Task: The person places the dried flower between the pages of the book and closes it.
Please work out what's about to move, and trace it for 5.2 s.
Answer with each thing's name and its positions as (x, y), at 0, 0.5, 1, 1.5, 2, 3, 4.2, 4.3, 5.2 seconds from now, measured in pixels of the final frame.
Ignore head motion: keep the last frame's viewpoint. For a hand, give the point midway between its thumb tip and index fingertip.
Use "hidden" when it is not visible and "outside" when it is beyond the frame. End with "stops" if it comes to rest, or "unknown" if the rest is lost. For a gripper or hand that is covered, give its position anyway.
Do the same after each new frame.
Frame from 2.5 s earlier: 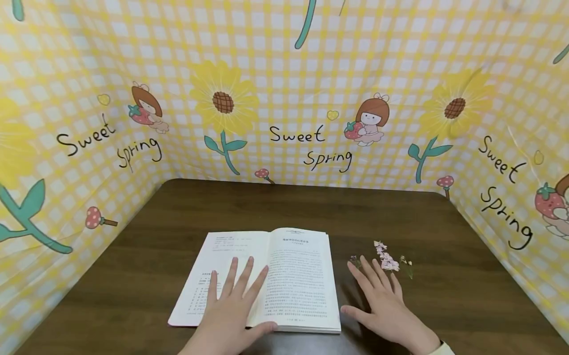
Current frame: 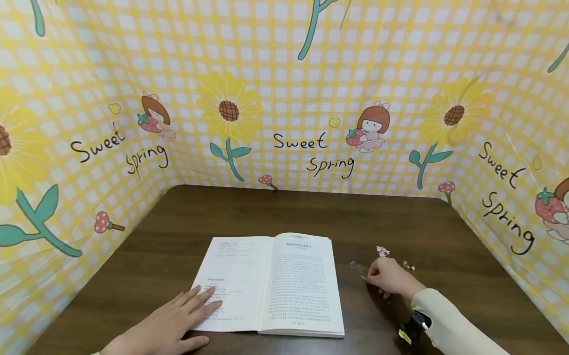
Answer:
small purple dried flower sprig: (358, 269) (357, 270) (359, 270) (361, 271) (361, 271) (353, 254) (309, 252) (306, 253) (288, 269)
right hand: (357, 281) (358, 280) (360, 279) (362, 281) (359, 277) (347, 262) (305, 261) (300, 262) (279, 276)

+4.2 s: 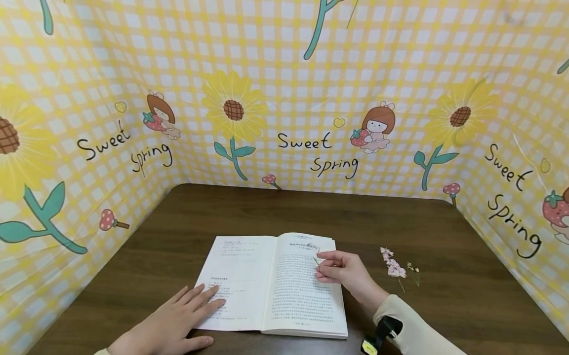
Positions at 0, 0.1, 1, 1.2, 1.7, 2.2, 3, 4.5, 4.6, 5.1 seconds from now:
small purple dried flower sprig: (313, 252) (309, 254) (291, 269) (290, 270) (287, 266) stops
right hand: (308, 261) (303, 262) (283, 276) (283, 275) (288, 276) (312, 273) (321, 281) (325, 280) (327, 277) (333, 269)

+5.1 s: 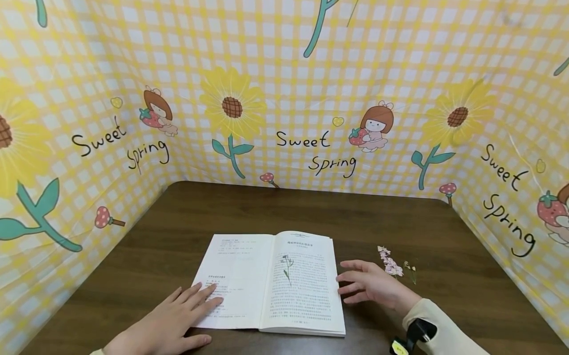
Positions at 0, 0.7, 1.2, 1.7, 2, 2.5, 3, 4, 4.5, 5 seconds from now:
left hand: (210, 313) (211, 313) (211, 313) (211, 314) (211, 314) (211, 314) (211, 314) (211, 314) (210, 313) (189, 302)
right hand: (331, 267) (337, 260) (325, 267) (322, 266) (323, 262) (322, 260) (314, 252) (285, 253) (257, 265) (224, 288)

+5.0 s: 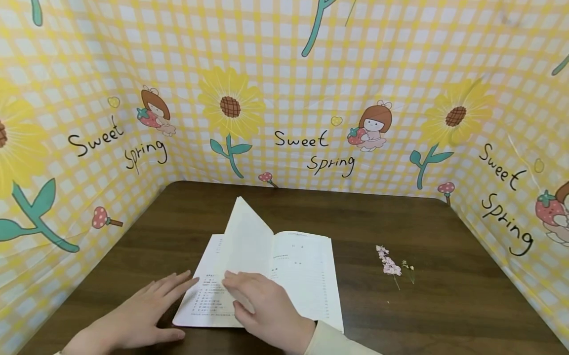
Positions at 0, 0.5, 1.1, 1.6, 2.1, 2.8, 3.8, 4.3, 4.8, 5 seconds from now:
pink dried flower stem: (389, 264) (389, 264) (389, 264) (389, 264) (389, 264) (389, 264) (387, 265) (375, 273) (374, 265) (374, 262)
left hand: (187, 302) (180, 292) (195, 297) (198, 302) stops
right hand: (222, 289) (211, 311) (208, 331) (207, 336) (238, 314) (332, 276) (390, 284) (391, 287) unknown

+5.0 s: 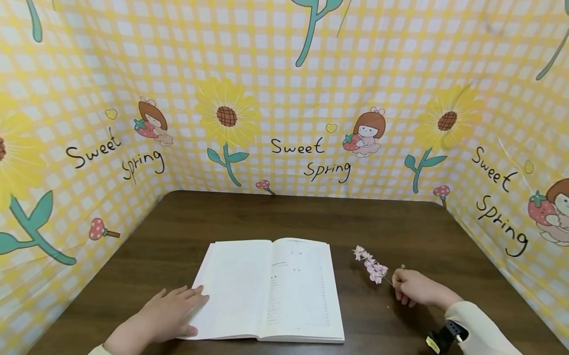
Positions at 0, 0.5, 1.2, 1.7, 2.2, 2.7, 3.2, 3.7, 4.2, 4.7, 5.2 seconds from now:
pink dried flower stem: (373, 266) (380, 257) (377, 258) (374, 255) (371, 247) (367, 243) (349, 245) (329, 249) (308, 257) (296, 267) (294, 270)
right hand: (385, 285) (375, 282) (377, 269) (368, 264) (364, 263) (360, 261) (343, 265) (325, 270) (305, 275) (291, 280) (287, 286)

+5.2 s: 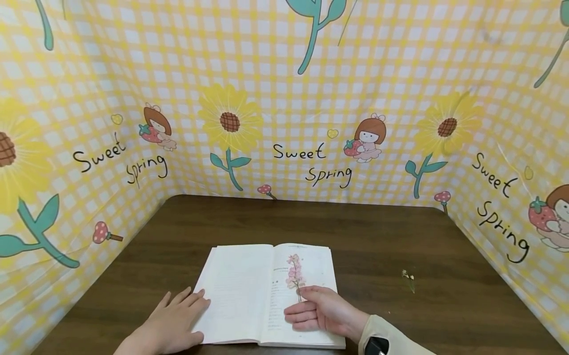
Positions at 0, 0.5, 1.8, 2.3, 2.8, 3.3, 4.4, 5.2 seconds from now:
right hand: (288, 290) (293, 303) (322, 286) (322, 286) (323, 285) (323, 285) (308, 284) (304, 287)

